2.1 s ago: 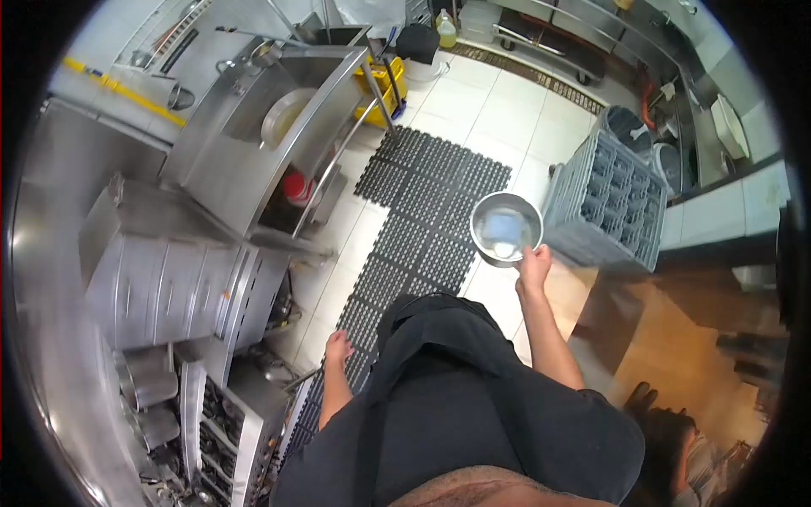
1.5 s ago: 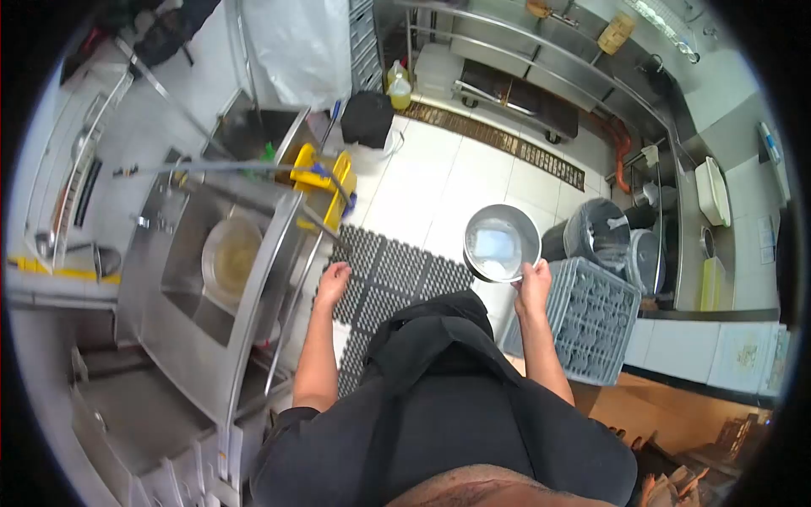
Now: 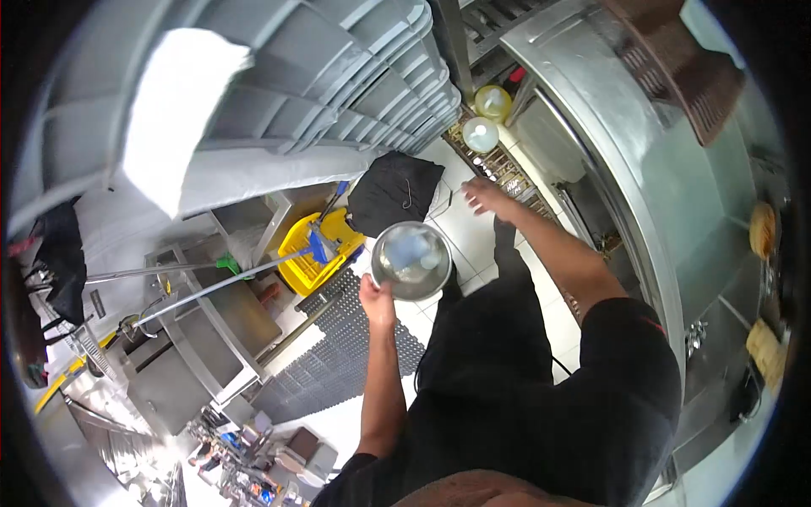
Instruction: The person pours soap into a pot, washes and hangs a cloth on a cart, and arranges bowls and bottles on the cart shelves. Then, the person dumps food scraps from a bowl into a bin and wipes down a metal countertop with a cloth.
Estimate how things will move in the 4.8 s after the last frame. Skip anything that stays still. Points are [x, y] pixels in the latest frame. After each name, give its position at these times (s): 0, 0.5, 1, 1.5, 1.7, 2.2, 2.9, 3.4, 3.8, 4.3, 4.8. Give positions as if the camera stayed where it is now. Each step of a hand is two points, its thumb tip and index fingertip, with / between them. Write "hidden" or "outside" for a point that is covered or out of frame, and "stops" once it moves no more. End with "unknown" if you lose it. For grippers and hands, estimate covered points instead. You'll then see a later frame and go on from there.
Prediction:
small steel pot: [412, 261] [438, 281] [425, 283] [403, 284] [346, 337] [262, 403] [223, 392] [206, 396] stops
plastic jug of yellow soap: [480, 134] [483, 135] [503, 177] [568, 328] [557, 357] [430, 359] [210, 374] [188, 397] [189, 403] [189, 399] [189, 395]
white jug cap: [480, 129] [484, 133] [518, 172] [572, 319] [553, 358] [394, 357] [179, 374] [178, 400] [183, 415] hidden hidden
blue scouring sponge: [405, 250] [434, 258] [422, 265] [396, 292] [343, 351] [263, 420] [221, 404] [205, 406] hidden hidden hidden
left hand: [389, 280]/[383, 282] [421, 280]/[413, 274] [412, 294]/[403, 284] [365, 357]/[357, 363] [325, 405]/[320, 409] [267, 443]/[270, 448] [221, 418]/[223, 421] [196, 421]/[195, 421] [185, 422]/[183, 416] [183, 409]/[184, 404] [186, 408]/[187, 405]
right hand: [462, 187]/[465, 196] [470, 133]/[472, 141] [509, 177]/[512, 184] [559, 337]/[564, 327] [539, 380]/[551, 373] [385, 380]/[404, 373] [184, 393]/[187, 385] [182, 412]/[178, 404] [187, 418]/[184, 411] [190, 415]/[187, 410] [190, 411]/[187, 404]

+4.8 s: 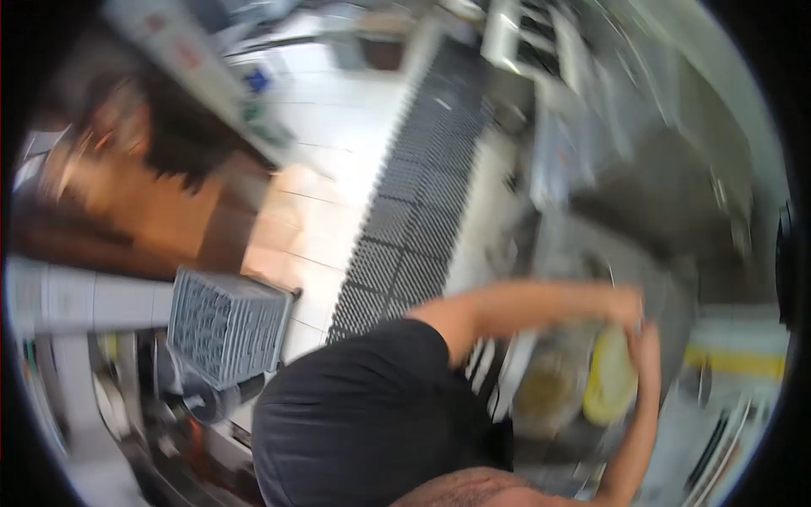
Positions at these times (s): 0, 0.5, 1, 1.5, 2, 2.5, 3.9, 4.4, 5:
plastic jug of yellow soap: [611, 374] [615, 374] [628, 367] [617, 375] [608, 374] [612, 371] [612, 377] stops
white jug cap: hidden hidden hidden hidden [469, 245] [516, 269] [570, 277] [583, 278] [588, 274]
left hand: [632, 335]/[630, 327] [606, 228]/[585, 227] [359, 318]/[360, 327] [401, 278]/[389, 280] [481, 246]/[472, 244] [528, 278]/[521, 266] [576, 287]/[572, 271] [591, 288]/[587, 271] [596, 284]/[590, 268]
right hand: [626, 322]/[632, 325] [609, 324]/[622, 326] [605, 322]/[618, 320] [599, 331]/[611, 328] [600, 328]/[612, 328] [596, 326]/[607, 323] [591, 331]/[603, 327] stops

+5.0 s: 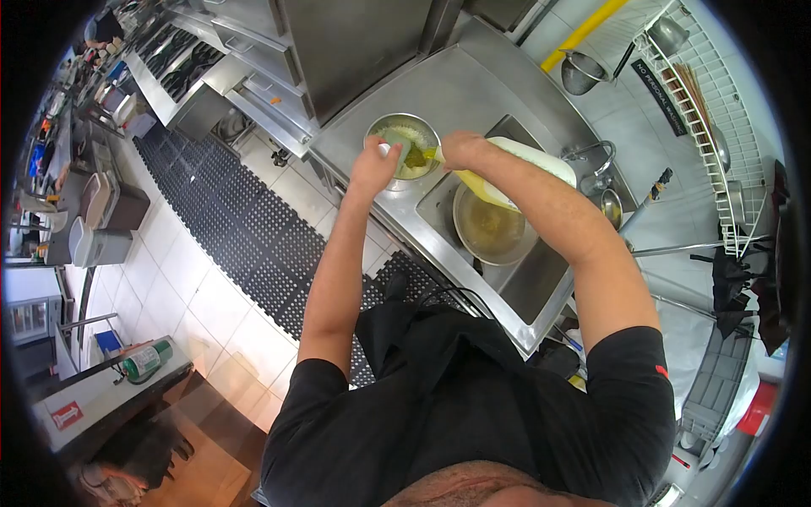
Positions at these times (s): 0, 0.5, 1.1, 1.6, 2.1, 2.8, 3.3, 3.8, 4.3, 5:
small steel pot: [403, 150] [403, 150] [403, 150] [403, 150] [403, 150] [403, 150] [403, 150] [398, 146] [355, 153] [107, 155]
plastic jug of yellow soap: [513, 175] [492, 197] [641, 324] [591, 435] [529, 409] hidden hidden hidden hidden hidden
white jug cap: [384, 148] [442, 135] [657, 288] [599, 428] [532, 411] hidden hidden hidden hidden hidden
blue scouring sponge: [397, 142] [397, 142] [397, 142] [397, 142] [397, 142] [397, 142] [397, 142] [396, 146] [347, 157] [104, 160]
left hand: [398, 146]/[381, 142] [455, 130]/[430, 133] [661, 304]/[661, 281] [605, 365]/[614, 348] [562, 331]/[558, 321] [566, 331]/[574, 316] [390, 363]/[377, 340] [169, 375]/[161, 376] [194, 386]/[192, 379] [102, 321]/[106, 324]
right hand: [448, 171]/[452, 156] [446, 162]/[460, 155] [645, 310]/[645, 302] [595, 434]/[589, 436] [532, 406]/[528, 406] [509, 387]/[506, 387] [510, 311]/[509, 304] [420, 155]/[418, 158] [375, 170]/[378, 176] [114, 159]/[118, 151]

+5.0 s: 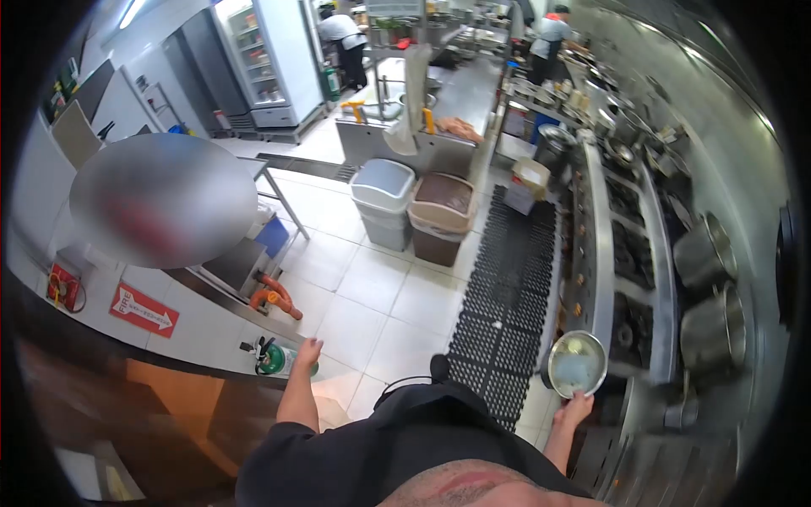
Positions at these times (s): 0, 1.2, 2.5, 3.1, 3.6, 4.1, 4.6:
small steel pot: [577, 364] [304, 110] [212, 114] [152, 172] [135, 210] stops
pale yellow-green cloth: hidden hidden [183, 204] [183, 204] [166, 188] [135, 214] [139, 220]
blue scouring sponge: [574, 370] [299, 105] [210, 109] [153, 162] [135, 196] hidden hidden
left hand: [323, 343]/[318, 341] [220, 198]/[209, 212] [212, 167]/[214, 174] [170, 179]/[170, 185] [155, 172]/[154, 179] [135, 197]/[128, 203] [135, 207]/[131, 211]
right hand: [576, 392]/[582, 386] [312, 106]/[313, 104] [217, 106]/[216, 105] [155, 161]/[155, 160] [136, 197]/[137, 196] stops

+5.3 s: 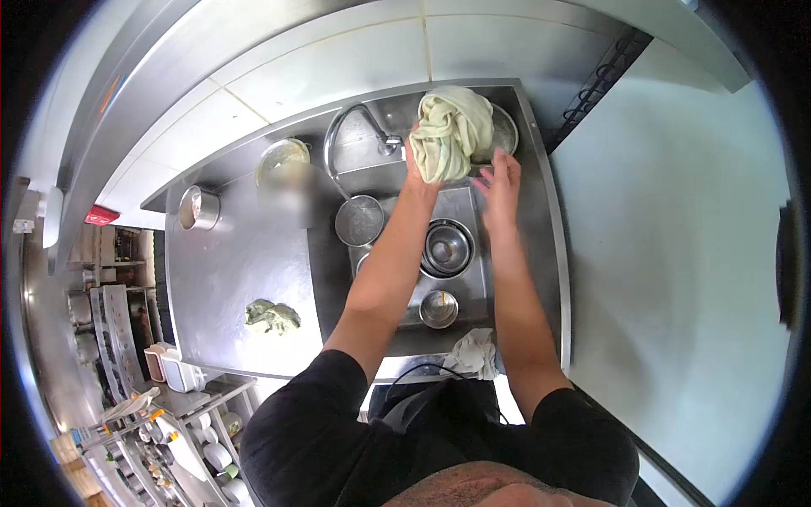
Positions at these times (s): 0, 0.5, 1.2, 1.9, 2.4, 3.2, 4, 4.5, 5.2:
pale yellow-green cloth: [451, 131] [421, 188] [359, 215] [360, 224] [387, 238] [383, 217] [372, 225] [382, 237] [384, 219]
blue scouring sponge: hidden [473, 144] [473, 144] [473, 144] [473, 144] [398, 170] hidden hidden hidden
left hand: [419, 119]/[441, 107] [393, 175]/[406, 168] [339, 214]/[336, 202] [334, 201]/[339, 197] [365, 212]/[366, 211] [355, 204]/[365, 195] [332, 219]/[337, 207] [344, 216]/[368, 205] [343, 202]/[373, 198]
right hand: [499, 151]/[498, 153] [416, 168]/[430, 158] [346, 186]/[346, 186] [343, 186]/[337, 195] [360, 190]/[373, 188] [393, 174]/[403, 156] [388, 211]/[377, 203] [355, 212]/[359, 206] [398, 205]/[384, 203]

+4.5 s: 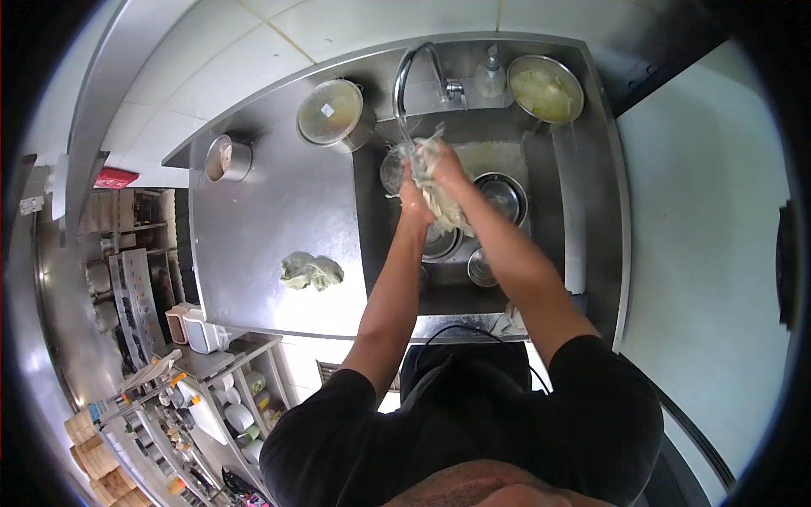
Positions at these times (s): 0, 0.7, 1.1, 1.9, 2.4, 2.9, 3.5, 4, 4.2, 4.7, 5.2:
pale yellow-green cloth: [435, 188] [439, 168] [436, 169] [431, 164] [416, 176] [365, 174] [414, 183] [405, 166] [414, 183] [398, 171] [420, 177]
blue scouring sponge: hidden hidden hidden hidden hidden [421, 164] [396, 152] [376, 144] hidden hidden hidden
left hand: [401, 161]/[428, 151] [404, 144]/[436, 144] [426, 156]/[438, 156] [412, 124]/[421, 125] [387, 126]/[402, 130] [319, 146]/[316, 137] [404, 150]/[416, 153] [351, 138]/[369, 137] [375, 132]/[394, 136] [354, 147]/[362, 138] [397, 137]/[414, 143]
right hand: [415, 157]/[417, 151] [460, 153]/[444, 150] [427, 136]/[436, 132] [424, 122]/[424, 121] [384, 125]/[395, 123] [414, 166]/[420, 163] [389, 124]/[406, 128] [415, 118]/[415, 117] [372, 135]/[384, 125] [428, 135]/[428, 130] [396, 125]/[405, 135]

